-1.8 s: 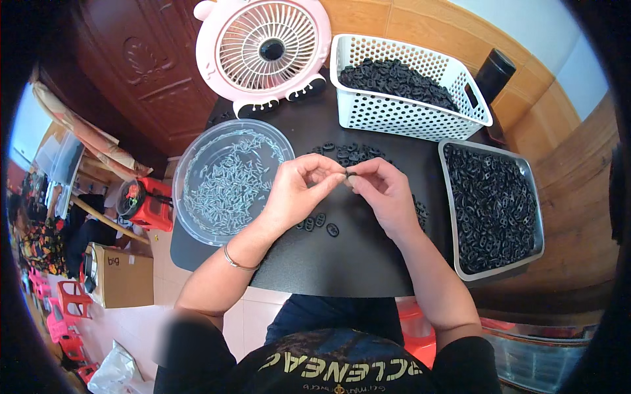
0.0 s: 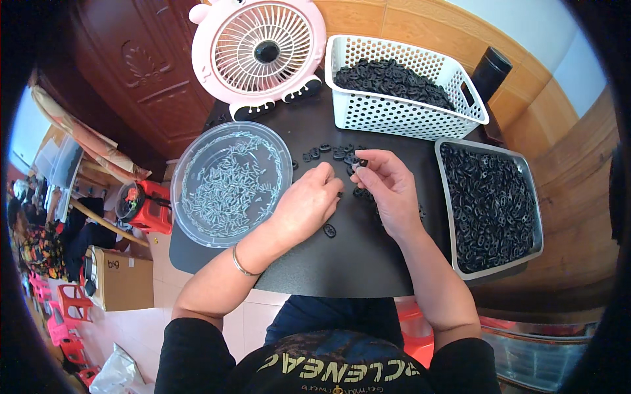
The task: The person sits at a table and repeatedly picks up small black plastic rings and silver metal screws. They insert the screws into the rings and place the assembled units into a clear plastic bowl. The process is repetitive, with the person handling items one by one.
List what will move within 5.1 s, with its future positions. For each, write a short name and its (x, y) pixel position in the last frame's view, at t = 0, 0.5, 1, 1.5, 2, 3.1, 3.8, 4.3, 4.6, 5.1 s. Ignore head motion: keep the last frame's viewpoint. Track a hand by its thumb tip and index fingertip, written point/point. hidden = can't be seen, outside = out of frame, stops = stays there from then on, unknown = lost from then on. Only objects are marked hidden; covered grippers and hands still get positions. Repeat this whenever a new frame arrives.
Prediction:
small black plastic insert: hidden (357, 164) (349, 171) (346, 172) (356, 165) (351, 173) stops
black oval plastic ring: (339, 195) (328, 187) (307, 181) (316, 177) (326, 174) (337, 173) (339, 178) (338, 175) stops
left hand: (335, 199)/(338, 190) (333, 173)/(337, 169) (338, 176)/(338, 175) (329, 172)/(336, 171) (326, 168)/(336, 154) (329, 174)/(336, 163) (333, 179)/(336, 171) stops

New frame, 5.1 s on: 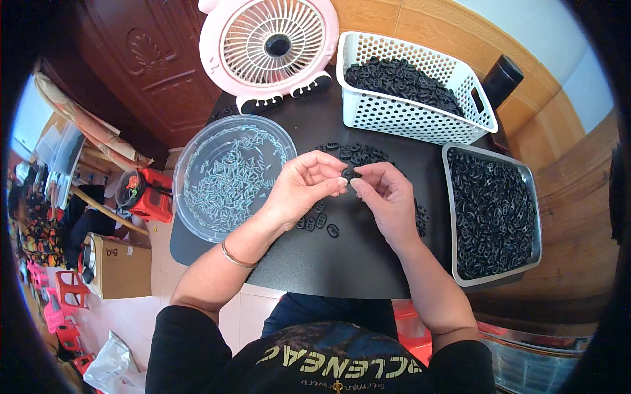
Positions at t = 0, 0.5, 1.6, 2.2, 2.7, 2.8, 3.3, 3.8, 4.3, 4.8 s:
black oval plastic ring: (348, 173) (349, 175) (350, 190) (351, 188) (351, 188) (351, 187) hidden hidden hidden hidden
black oval plastic ring: hidden hidden hidden hidden hidden hidden (334, 192) (341, 194) (336, 202) (342, 210)
left hand: (343, 181)/(344, 169) (344, 182)/(343, 171) (341, 183)/(344, 163) (341, 183)/(343, 161) (341, 183)/(344, 163) (341, 181)/(343, 161) (335, 168)/(338, 158) (336, 197)/(343, 184) (338, 207)/(340, 196) (273, 152)/(272, 143)
right hand: (356, 184)/(357, 174) (356, 185)/(358, 177) (343, 203)/(348, 179) (341, 201)/(347, 180) (343, 201)/(349, 178) (342, 200)/(348, 176) (358, 156)/(363, 134) (379, 165)/(376, 156) (368, 181)/(371, 174) (365, 185)/(366, 176)

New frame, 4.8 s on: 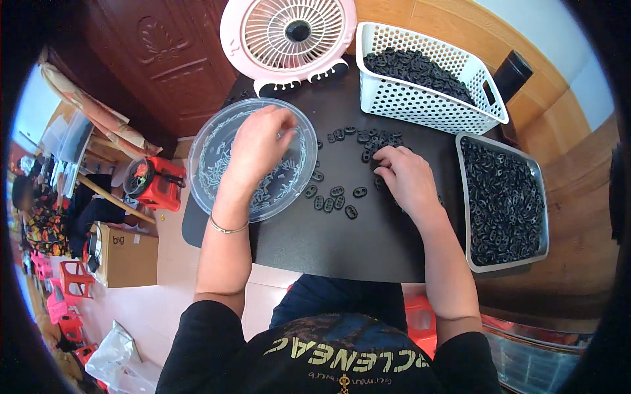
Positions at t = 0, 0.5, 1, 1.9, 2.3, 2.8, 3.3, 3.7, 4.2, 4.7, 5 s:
small black plastic insert: (377, 164) (374, 156) (373, 155) (371, 155) (371, 155) (370, 155) stops
small silver metal screw: hidden hidden hidden hidden hidden hidden hidden (319, 134) (362, 153) stops
left hand: (292, 134)/(291, 125) (272, 137)/(274, 132) (276, 142)/(278, 137) (276, 145)/(274, 141) (273, 145)/(275, 141) (281, 142)/(280, 136) (277, 144)/(278, 137) (315, 138)/(319, 134) (355, 153)/(356, 153) (356, 160)/(347, 153) (355, 159)/(345, 150)
right hand: (381, 169)/(382, 161) (381, 157)/(379, 151) (380, 156)/(379, 148) (379, 157)/(378, 150) (378, 157)/(377, 150) (378, 158)/(376, 150) (377, 157)/(377, 150) (377, 153)/(372, 150) (376, 154)/(370, 151) (371, 157)/(369, 154) (370, 157)/(369, 155)

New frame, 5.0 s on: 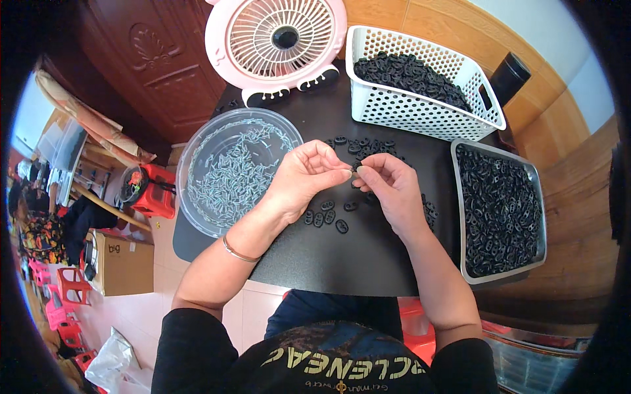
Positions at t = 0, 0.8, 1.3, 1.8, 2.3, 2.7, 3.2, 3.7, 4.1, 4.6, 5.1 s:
small black plastic insert: (357, 166) (358, 167) (358, 166) (357, 167) (358, 165) (356, 166) (357, 165) (356, 165) (357, 166) (389, 164) (382, 171)
left hand: (345, 173)/(335, 164) (349, 172)/(339, 163) (345, 165)/(348, 172) (348, 173)/(347, 171) (346, 161)/(349, 173) (347, 168)/(347, 171) (345, 165)/(345, 168) (346, 169)/(346, 173) (346, 173)/(346, 169) (356, 198)/(361, 185) (352, 204)/(354, 194)
right hand: (361, 170)/(360, 167) (362, 171)/(361, 169) (362, 170)/(362, 168) (360, 173)/(358, 171) (361, 171)/(361, 168) (359, 172)/(359, 171) (360, 170)/(357, 169) (359, 171)/(357, 170) (362, 169)/(360, 167) (388, 170)/(388, 162) (382, 176)/(380, 167)

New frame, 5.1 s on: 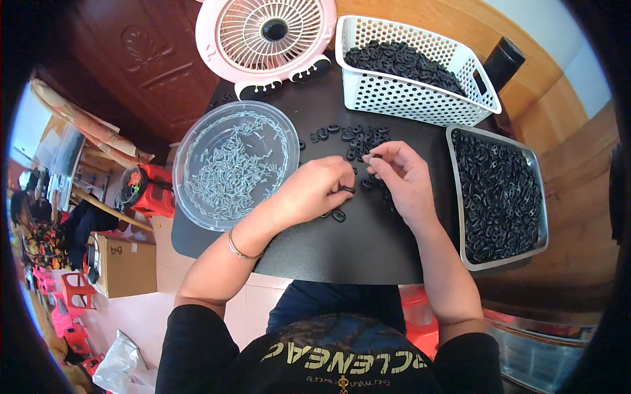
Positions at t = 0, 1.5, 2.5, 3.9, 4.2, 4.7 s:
black oval plastic ring: (347, 190) (351, 156) (357, 161) (358, 170) (358, 172) (362, 177)
left hand: (346, 192)/(348, 181) (346, 164)/(351, 147) (350, 169)/(355, 153) (349, 166)/(348, 158) (348, 166)/(339, 154) (350, 173)/(347, 156)
right hand: (375, 161)/(373, 153) (368, 167)/(366, 155) (365, 170)/(368, 159) (354, 184)/(358, 161) (352, 186)/(356, 165) (355, 187)/(359, 175)

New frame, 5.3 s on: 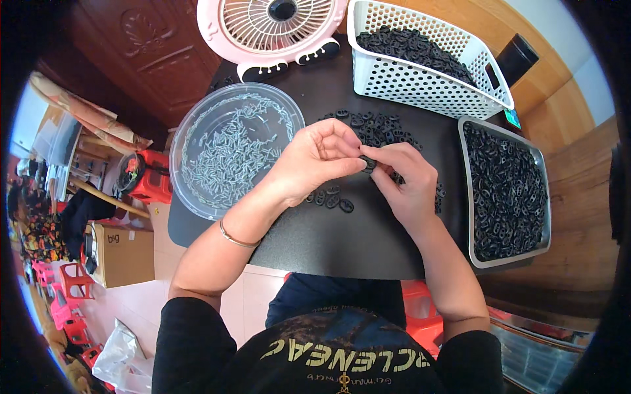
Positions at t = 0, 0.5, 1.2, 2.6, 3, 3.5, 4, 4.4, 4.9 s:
small black plastic insert: hidden hidden (346, 163) (362, 161) (366, 153) (373, 141) (365, 148) stops
small silver metal screw: hidden hidden hidden (353, 128) (341, 130) (350, 143) (354, 147) (355, 146) (358, 151)
left hand: (361, 164)/(358, 144) (360, 160)/(356, 138) (305, 100)/(304, 83) (343, 127)/(341, 120) (335, 133)/(338, 126) (344, 144)/(348, 142) (346, 147)/(346, 134) (347, 148)/(343, 130) (351, 153)/(348, 134)
right hand: (375, 168)/(369, 147) (362, 176)/(367, 150) (390, 63)/(402, 41) (378, 161)/(374, 157) (365, 160)/(365, 152) (378, 148)/(377, 133) (369, 157)/(367, 138) (366, 156)/(366, 140) (366, 157)/(365, 146)

